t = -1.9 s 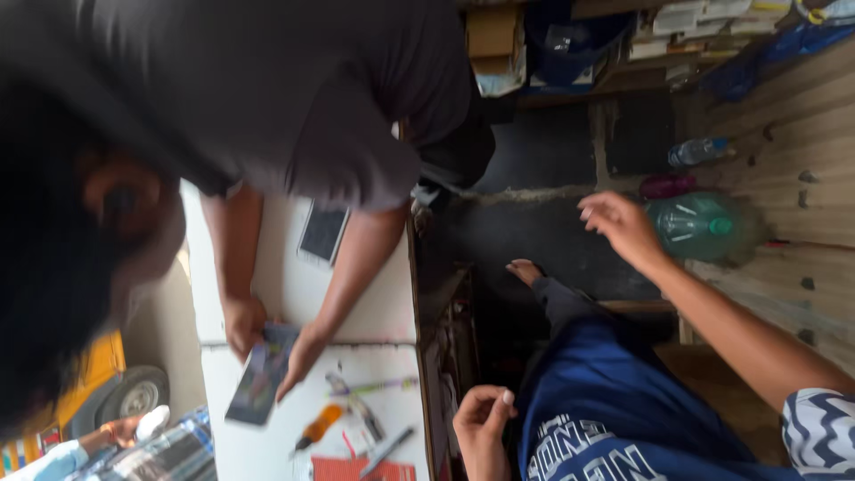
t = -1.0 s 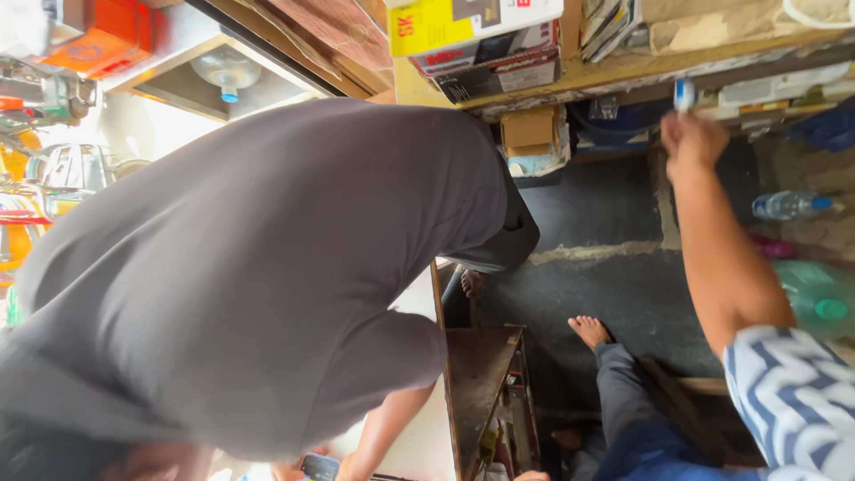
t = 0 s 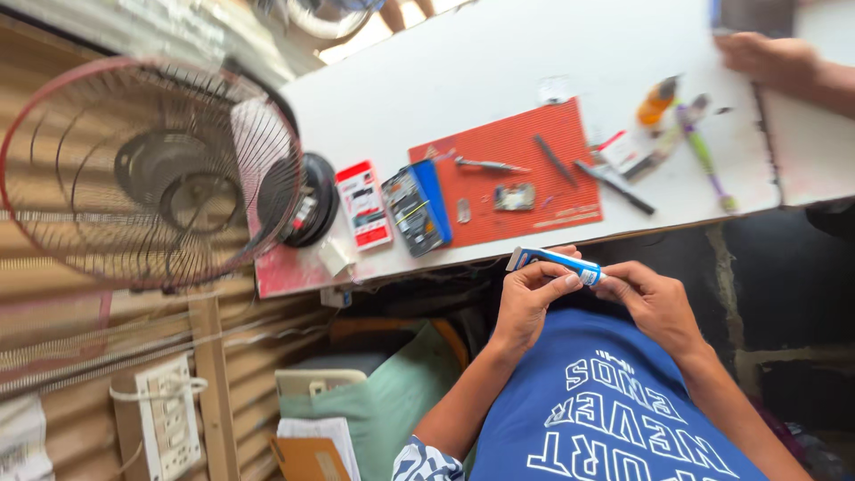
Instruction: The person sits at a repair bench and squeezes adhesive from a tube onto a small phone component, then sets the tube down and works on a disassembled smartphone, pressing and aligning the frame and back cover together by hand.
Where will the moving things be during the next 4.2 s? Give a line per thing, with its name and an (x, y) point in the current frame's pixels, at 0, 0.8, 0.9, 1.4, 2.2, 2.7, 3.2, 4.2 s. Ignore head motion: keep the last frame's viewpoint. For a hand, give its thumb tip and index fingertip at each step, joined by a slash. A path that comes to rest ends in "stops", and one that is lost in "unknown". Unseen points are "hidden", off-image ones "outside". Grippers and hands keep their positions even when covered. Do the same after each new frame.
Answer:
blue T-7000 adhesive tube: (556, 263) (466, 254) (468, 255) (522, 265) (652, 246) (659, 283) (652, 287) (648, 286)
small white tube cap: (604, 282) (569, 234) (578, 209) (550, 186) stops
left hand: (571, 279)/(571, 274) (476, 262)/(474, 260) (473, 261)/(471, 259) (514, 282)/(518, 281) (515, 276)/(513, 270) (533, 286)/(528, 276) stops
right hand: (607, 283)/(603, 273) (589, 237)/(591, 231) (595, 212)/(598, 206) (564, 265)/(548, 253) (647, 259)/(631, 234) (660, 285)/(618, 266) (645, 293)/(608, 267) (643, 292)/(607, 263)

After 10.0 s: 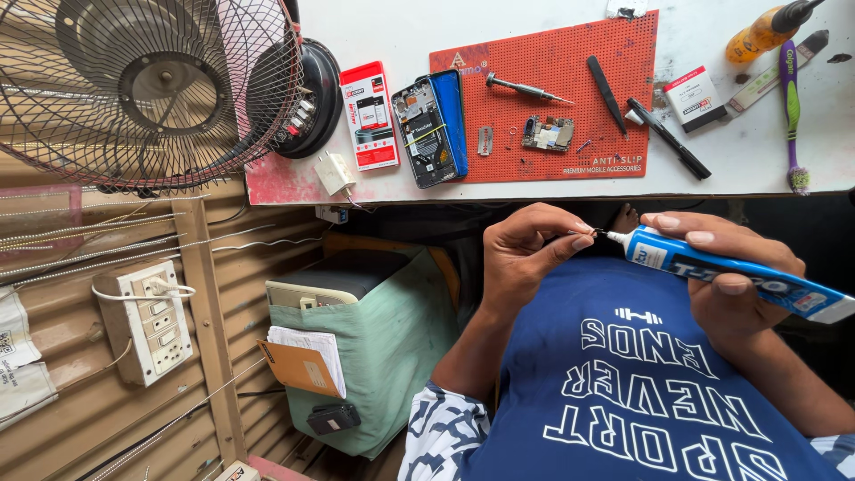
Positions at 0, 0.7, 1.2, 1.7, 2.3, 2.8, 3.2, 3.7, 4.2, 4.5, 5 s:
blue T-7000 adhesive tube: (737, 273) (779, 235) (767, 258) (688, 284) (677, 281) (681, 278) (685, 278) (691, 273) (717, 271) (695, 285) (678, 281)
small thin phone flex cable: (594, 232) (590, 216) (602, 223) (599, 221) (598, 219) (598, 218) (600, 217) (600, 217) (588, 212) (585, 207) (592, 211)
left hand: (582, 242)/(580, 229) (576, 216)/(574, 202) (583, 227)/(591, 209) (585, 230)/(575, 220) (586, 229)/(571, 223) (585, 229)/(570, 225) (585, 229)/(570, 225) (585, 230)/(570, 226) (576, 217)/(565, 205) (576, 213)/(580, 191) (577, 214)/(583, 201)
right hand: (732, 281)/(687, 233) (794, 232)/(761, 208) (775, 265)/(750, 223) (668, 291)/(663, 245) (653, 288)/(652, 244) (658, 286)/(656, 241) (662, 279)/(662, 237) (669, 278)/(670, 234) (697, 272)/(691, 228) (675, 289)/(672, 244) (657, 289)/(656, 245)

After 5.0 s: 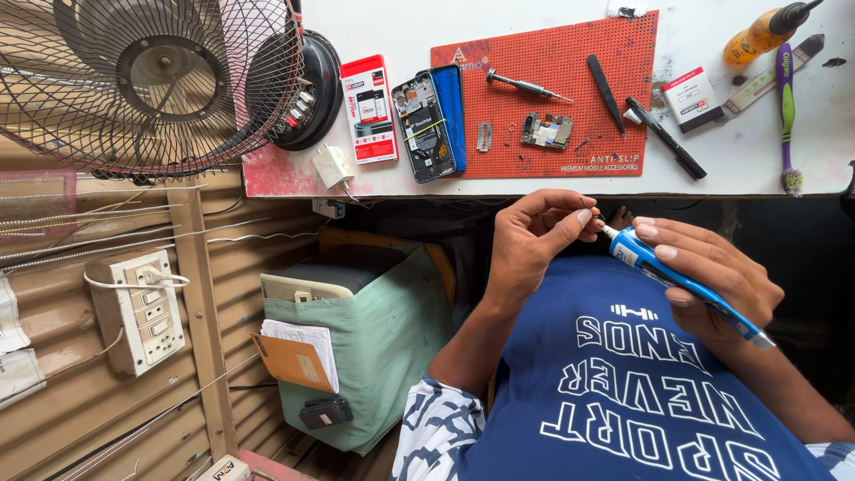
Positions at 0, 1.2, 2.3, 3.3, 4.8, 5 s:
blue T-7000 adhesive tube: (687, 283) (711, 287) (684, 170) (513, 217) (501, 191) (501, 191)
small white tube cap: (632, 116) (632, 116) (632, 116) hidden (589, 203) (588, 203)
small thin phone flex cable: (597, 212) (600, 213) (565, 226) hidden hidden hidden
left hand: (582, 215)/(588, 202) (584, 213)/(589, 202) (551, 223)/(556, 216) (515, 222)/(518, 212) (500, 197)/(504, 188) (500, 197)/(504, 188)
right hand: (665, 290)/(664, 246) (693, 291)/(690, 247) (676, 185)/(694, 158) (634, 132)/(635, 115) (590, 212)/(594, 191) (590, 212)/(594, 192)

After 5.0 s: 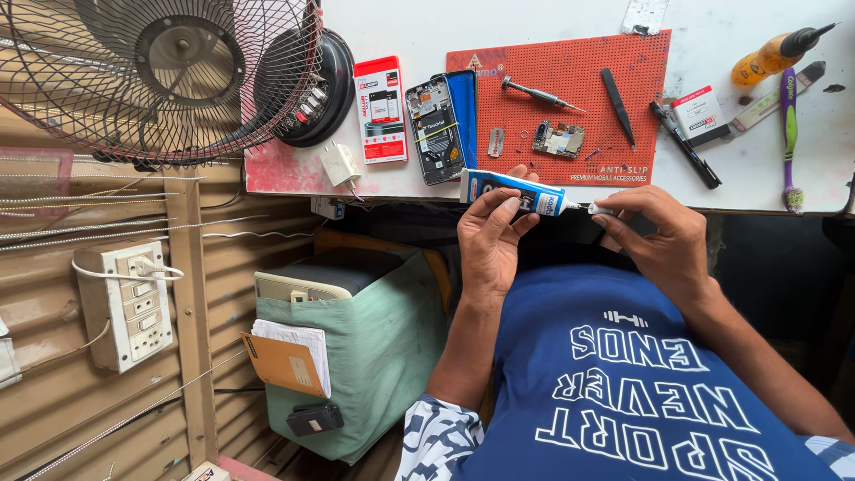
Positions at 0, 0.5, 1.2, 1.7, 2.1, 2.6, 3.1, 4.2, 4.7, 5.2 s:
blue T-7000 adhesive tube: (514, 194) (516, 193) (542, 188) (540, 187) (617, 99) (625, 81) stops
small white tube cap: (600, 210) (603, 207) (601, 204) (594, 202) (661, 141) (651, 128) stops
small thin phone flex cable: hidden hidden hidden hidden hidden (555, 203) (569, 201) (576, 215) (570, 227) (563, 223)
left hand: (511, 201)/(516, 192) (514, 202)/(517, 191) (531, 197)/(537, 186) (534, 195)/(537, 184) (551, 205)/(555, 196) (546, 207)/(546, 195) (560, 208)/(559, 196) (541, 220)/(543, 210) (558, 228)/(558, 225) (545, 227)/(545, 222)
right hand: (599, 220)/(604, 200) (600, 218)/(605, 199) (593, 209)/(592, 197) (592, 200)/(584, 210) (659, 136)/(634, 153) (628, 180)/(620, 166) (566, 211)/(581, 195) (579, 222)/(589, 215) (578, 236)/(582, 225) (588, 236)/(609, 208)

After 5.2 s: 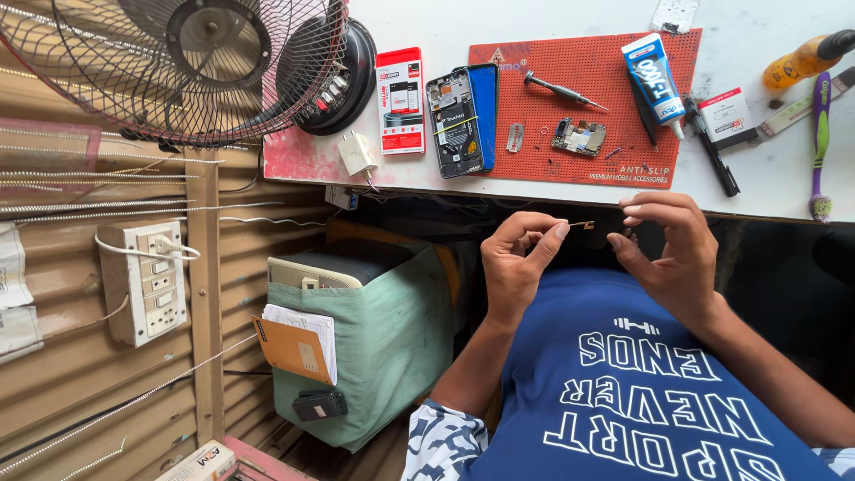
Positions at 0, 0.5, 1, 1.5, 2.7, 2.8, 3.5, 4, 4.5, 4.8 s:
small thin phone flex cable: (580, 224) (599, 225) (604, 221) (613, 220) (704, 222) (710, 222) (713, 224) (707, 226) (708, 234) (717, 245)
left hand: (561, 227)/(562, 223) (567, 228)/(573, 223) (573, 232)/(578, 227) (568, 233)/(585, 227) (561, 241)/(563, 243) (557, 240)/(562, 244) (552, 239)/(559, 260) (560, 241)/(553, 272) (564, 243)/(556, 259) (581, 249)/(571, 251)
right hand: (605, 239)/(629, 211) (598, 238)/(624, 223) (607, 227)/(633, 216) (617, 223)/(642, 213) (715, 228)/(735, 226) (721, 230)/(742, 229) (727, 242)/(732, 240) (722, 237)/(740, 233) (717, 240)/(739, 239) (723, 251)/(749, 249)

